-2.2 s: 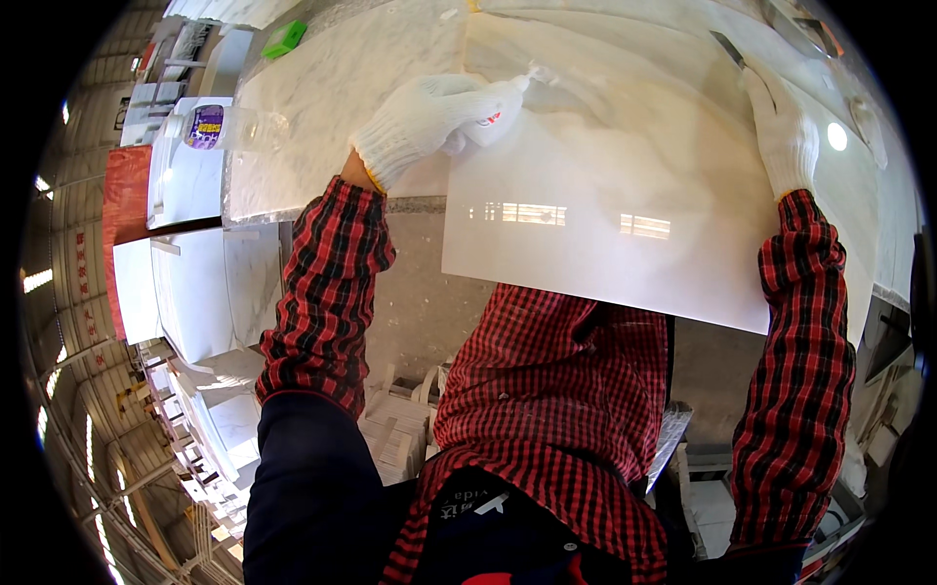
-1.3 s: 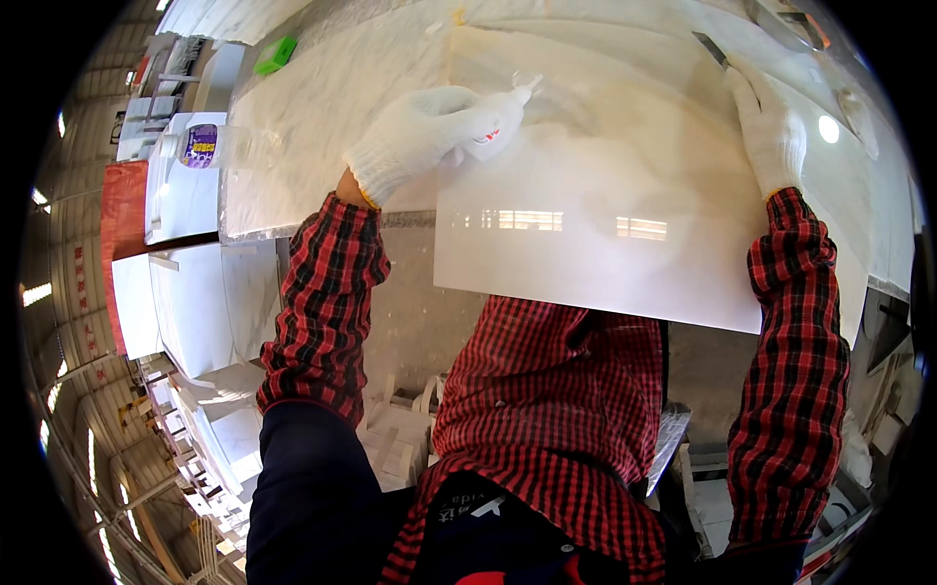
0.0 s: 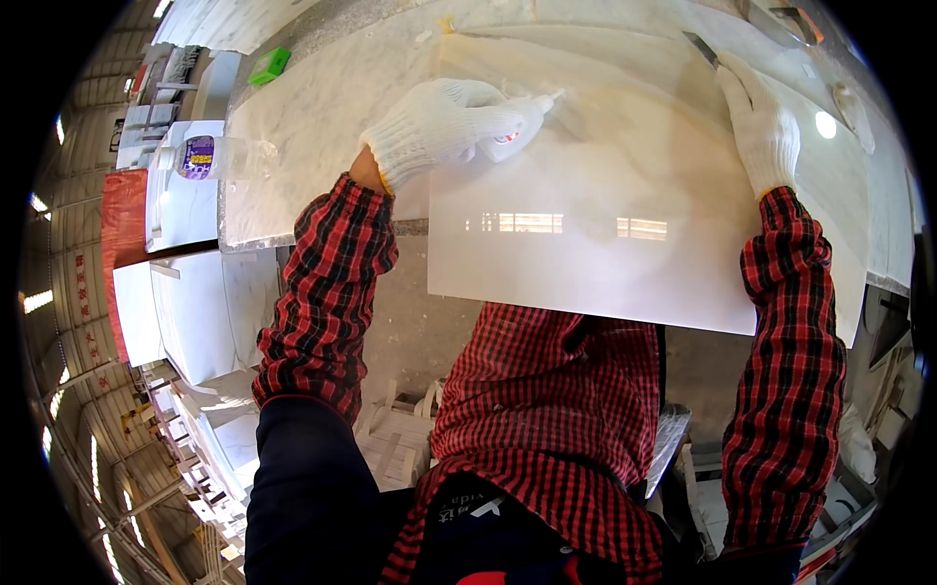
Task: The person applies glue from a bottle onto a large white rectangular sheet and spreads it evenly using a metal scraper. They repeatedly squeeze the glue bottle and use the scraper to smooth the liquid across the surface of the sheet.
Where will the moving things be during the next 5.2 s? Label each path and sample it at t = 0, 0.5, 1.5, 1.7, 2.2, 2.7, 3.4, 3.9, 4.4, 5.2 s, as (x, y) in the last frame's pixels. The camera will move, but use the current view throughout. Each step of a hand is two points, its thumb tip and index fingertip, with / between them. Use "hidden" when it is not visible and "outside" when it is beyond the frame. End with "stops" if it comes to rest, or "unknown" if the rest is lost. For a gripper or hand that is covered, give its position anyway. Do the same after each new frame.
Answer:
small white glue bottle with red label: (515, 126) (512, 122) (458, 46) outside outside outside stops
narrow metal scraper blade: (703, 48) (700, 47) (685, 47) (703, 49) (701, 56) (698, 54) (699, 85) (711, 79) (777, 19) (734, 46)
left hand: (522, 112)/(499, 136) (516, 113)/(499, 132) (448, 57)/(459, 54) (420, 8)/(432, 2) outside (426, 42)/(403, 16) (438, 201)/(418, 167) (403, 221)/(400, 181) (323, 287)/(309, 271) (400, 268)/(403, 261)
right hand: (725, 75)/(723, 57) (724, 73)/(724, 57) (709, 74)/(710, 59) (720, 79)/(721, 64) (722, 84)/(721, 65) (720, 80)/(718, 61) (732, 116)/(729, 91) (744, 108)/(737, 87) (800, 28)/(792, 23) (765, 67)/(751, 52)

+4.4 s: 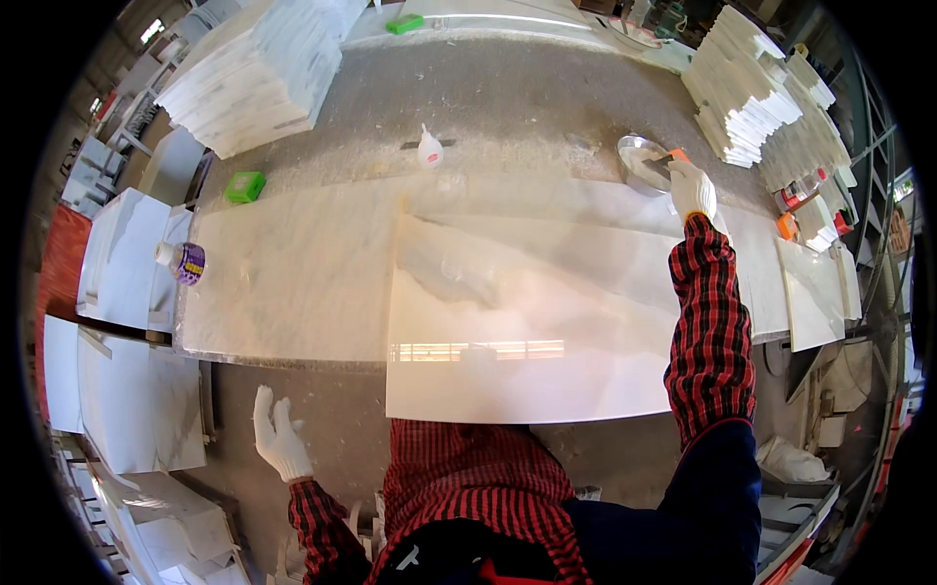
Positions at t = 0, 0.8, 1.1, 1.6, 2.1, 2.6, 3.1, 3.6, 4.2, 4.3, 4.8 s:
narrow metal scraper blade: (657, 167) (614, 211) (536, 257) (517, 265) (526, 267) (506, 264) (525, 235) (505, 184) (495, 204) (471, 203) (507, 202)
left hand: (283, 404)/(269, 388) (351, 394)/(352, 388) (364, 407)/(347, 395) (370, 414)/(357, 395) (370, 408)/(362, 391) (372, 409)/(365, 391) (367, 401)/(359, 383) (368, 405)/(364, 389) (363, 414)/(361, 399) (363, 412)/(361, 396) (358, 408)/(357, 394)
right hand: (676, 170)/(671, 165) (635, 223)/(627, 212) (565, 266)/(556, 255) (546, 268)/(539, 258) (553, 274)/(546, 263) (536, 271)/(530, 260) (549, 258)/(548, 243) (507, 222)/(521, 201) (508, 227)/(513, 207) (488, 227)/(491, 207) (519, 240)/(532, 216)

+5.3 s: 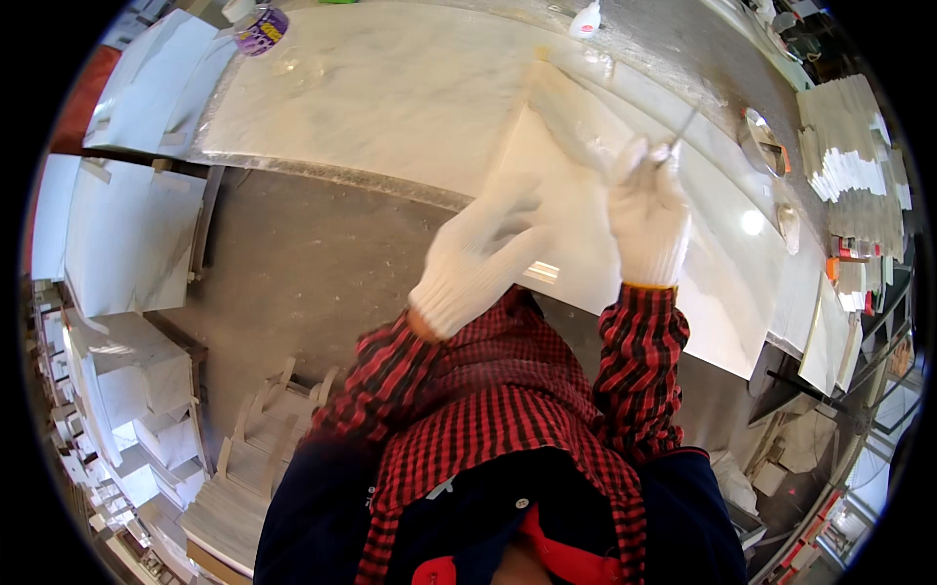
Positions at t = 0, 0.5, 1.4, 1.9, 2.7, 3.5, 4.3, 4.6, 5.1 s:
narrow metal scraper blade: (682, 130) (453, 123) (707, 162) (707, 163) (709, 162) (706, 159) (630, 166) stops
left hand: (531, 227)/(525, 201) (436, 231)/(442, 268) (573, 191)/(597, 152) (558, 182)/(583, 148) (612, 147)/(618, 116) (584, 149)/(595, 104) (555, 115)/(556, 86) (560, 116)/(561, 86) (565, 120)/(565, 88)
right hand: (665, 160)/(662, 143) (514, 155)/(511, 150) (714, 192)/(714, 181) (716, 193)/(715, 182) (718, 194)/(719, 184) (714, 190)/(715, 178) (634, 184)/(639, 167) (630, 186)/(635, 166) (627, 189)/(634, 180)

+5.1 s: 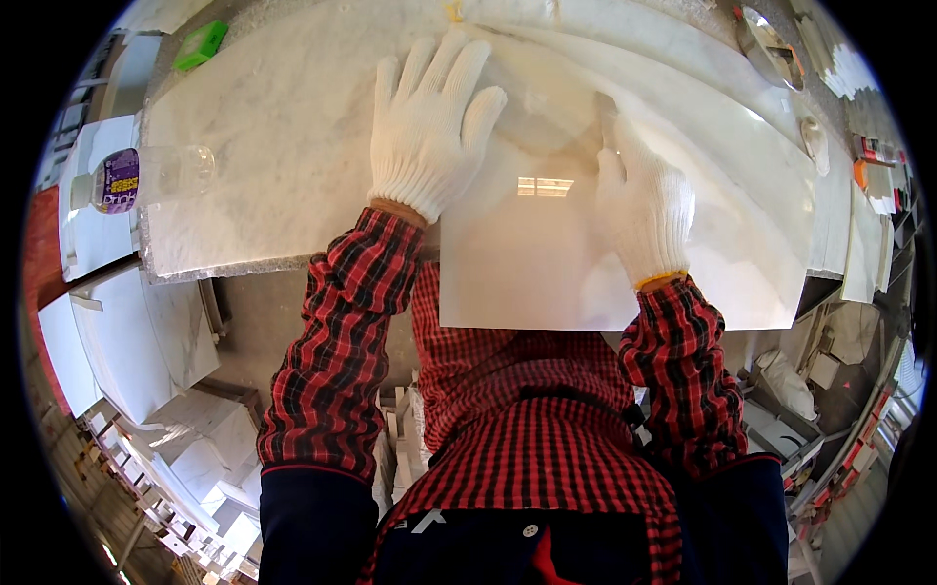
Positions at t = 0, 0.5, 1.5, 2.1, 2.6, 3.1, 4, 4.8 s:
narrow metal scraper blade: (608, 123) (603, 110) (588, 102) (579, 88) (586, 104) (670, 167) (621, 130) (579, 102)
left hand: (495, 96)/(482, 50) (491, 90)/(481, 48) (491, 90)/(479, 48) (488, 88)/(479, 49) (489, 88)/(479, 50) (486, 95)/(454, 34) (472, 80)/(466, 25) (482, 85)/(473, 40)
right hand: (606, 154)/(614, 137) (604, 141)/(606, 119) (590, 133)/(592, 117) (582, 122)/(581, 100) (577, 124)/(577, 106) (658, 204)/(662, 169) (630, 167)/(636, 135) (587, 133)/(588, 111)

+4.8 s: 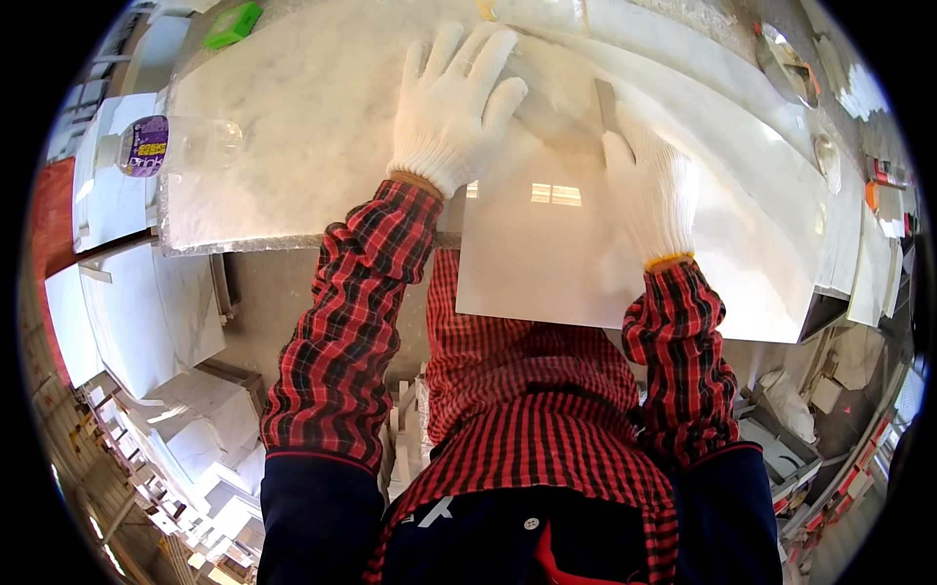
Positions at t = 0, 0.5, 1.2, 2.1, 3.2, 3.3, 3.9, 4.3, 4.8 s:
narrow metal scraper blade: (608, 107) (582, 100) (576, 93) (685, 160) (557, 100) (561, 107) (568, 94) (542, 85) (600, 140)
left hand: (517, 83)/(510, 39) (517, 80)/(512, 43) (519, 77)/(513, 37) (511, 79)/(505, 30) (504, 78)/(495, 39) (504, 78)/(495, 39) (504, 73)/(493, 39) (508, 76)/(494, 34) (493, 71)/(481, 19)
right hand: (614, 137)/(615, 116) (586, 130)/(589, 119) (584, 135)/(586, 118) (679, 191)/(688, 163) (576, 132)/(579, 119) (575, 131)/(577, 119) (572, 125)/(576, 103) (552, 114)/(556, 104) (601, 160)/(599, 127)

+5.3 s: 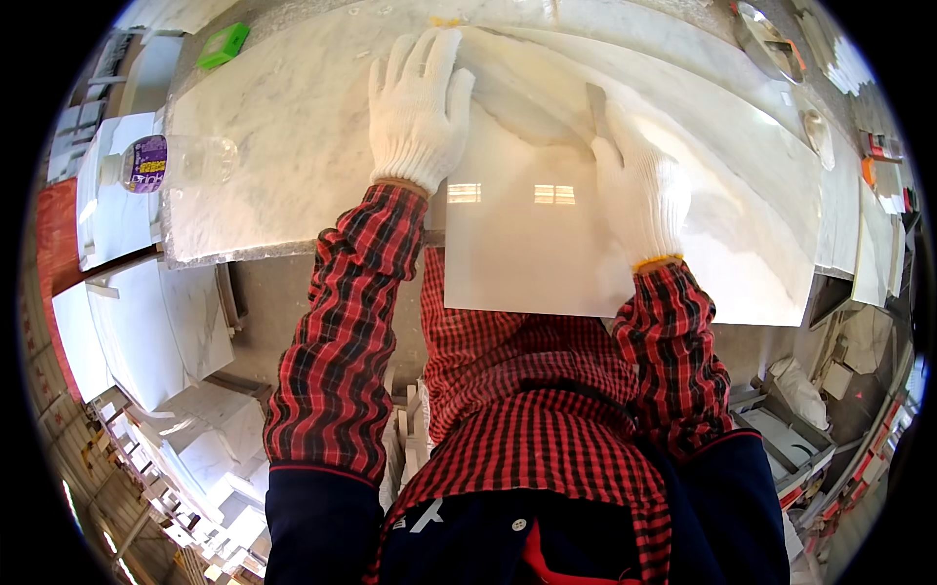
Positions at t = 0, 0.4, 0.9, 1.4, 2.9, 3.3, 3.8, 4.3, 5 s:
narrow metal scraper blade: (597, 111) (563, 109) (559, 182) (602, 244) (601, 121) (762, 111) (775, 63) (747, 45) (760, 46)
left hand: (463, 75)/(456, 40) (467, 74)/(459, 38) (458, 78)/(450, 42) (455, 76)/(449, 43) (467, 73)/(460, 42) (448, 78)/(428, 35) (448, 90)/(448, 54) (441, 96)/(441, 59) (442, 94)/(445, 59)
right hand: (603, 143)/(608, 107) (571, 140)/(573, 104) (567, 229)/(576, 173) (608, 285)/(621, 239) (612, 157)/(619, 120) (772, 140)/(766, 119) (796, 84)/(784, 74) (769, 66)/(760, 54) (781, 70)/(773, 54)

